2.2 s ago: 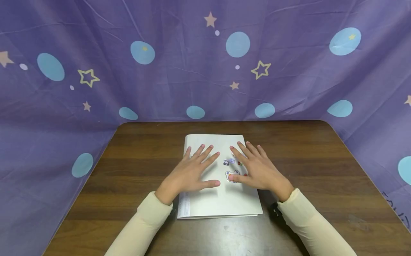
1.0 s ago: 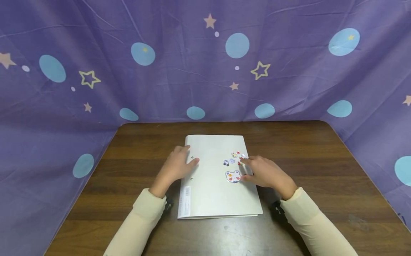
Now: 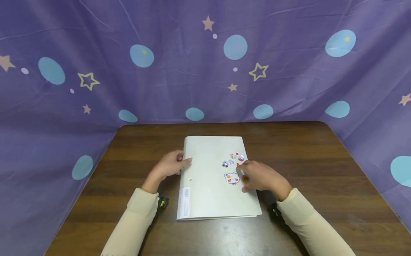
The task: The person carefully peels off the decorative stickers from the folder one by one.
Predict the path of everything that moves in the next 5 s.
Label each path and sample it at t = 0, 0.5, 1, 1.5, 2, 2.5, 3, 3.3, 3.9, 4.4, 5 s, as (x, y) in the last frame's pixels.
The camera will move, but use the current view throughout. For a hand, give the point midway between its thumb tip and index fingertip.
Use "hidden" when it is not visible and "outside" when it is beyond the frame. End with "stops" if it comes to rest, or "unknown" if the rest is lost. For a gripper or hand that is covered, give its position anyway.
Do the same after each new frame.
small pink and purple sticker: (241, 159) (241, 159) (241, 159) (241, 159) (241, 159) (241, 157) (241, 157) (242, 158) (247, 158) (256, 159) (256, 158)
left hand: (182, 156) (181, 155) (182, 150) (182, 146) stops
right hand: (235, 182) (235, 182) (234, 181) (235, 176) (238, 160) (238, 162) (237, 160) (239, 157) (244, 156) (256, 159) (254, 160)

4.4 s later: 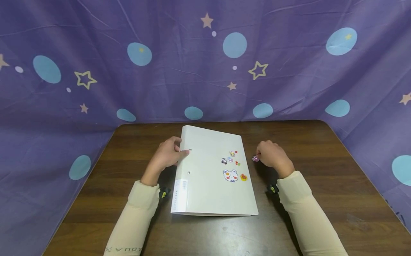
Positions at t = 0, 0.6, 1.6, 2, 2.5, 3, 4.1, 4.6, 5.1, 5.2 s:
right hand: (256, 158) (254, 159) (233, 172) (225, 177) (223, 179) stops

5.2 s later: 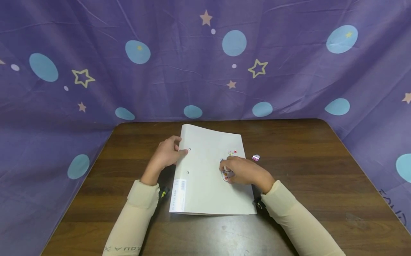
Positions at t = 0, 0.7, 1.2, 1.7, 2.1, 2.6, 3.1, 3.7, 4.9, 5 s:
right hand: (221, 178) (220, 176) (220, 174) (221, 171) (220, 170) (220, 170) (219, 170) (218, 171) (225, 171) (227, 170)

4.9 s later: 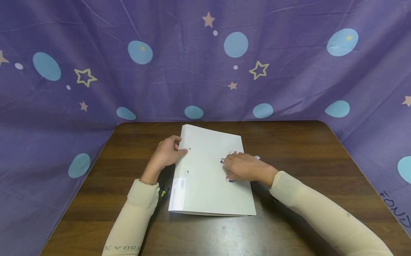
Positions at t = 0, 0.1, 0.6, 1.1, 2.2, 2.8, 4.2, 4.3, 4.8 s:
large white cat-shaped sticker: (229, 176) (230, 175) (232, 169) (243, 161) (259, 164) (262, 164) hidden hidden hidden
right hand: (226, 172) (228, 171) (233, 164) (245, 159) (259, 162) (262, 156) (238, 168) (238, 170) (240, 178)

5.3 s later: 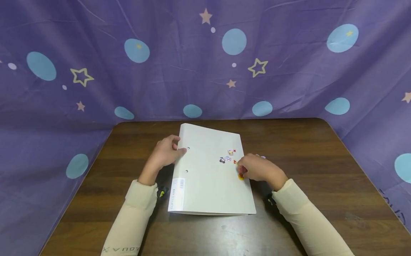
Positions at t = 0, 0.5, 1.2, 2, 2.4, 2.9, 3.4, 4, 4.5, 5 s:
round yellow-orange sticker: (241, 176) (241, 176) (243, 170) (258, 163) (258, 163) (252, 164) stops
right hand: (239, 177) (238, 178) (242, 172) (257, 161) (256, 159) (250, 158) (236, 160) (231, 164) (233, 163) (231, 160)

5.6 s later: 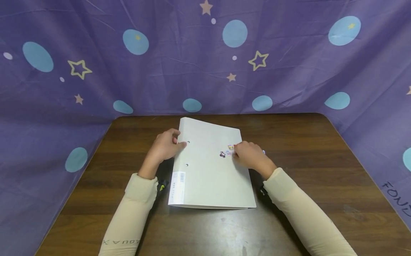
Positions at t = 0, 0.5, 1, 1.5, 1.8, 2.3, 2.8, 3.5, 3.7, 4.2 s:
right hand: (233, 157) (232, 155) (238, 153) (253, 147) (254, 148) (236, 146) (221, 154) stops

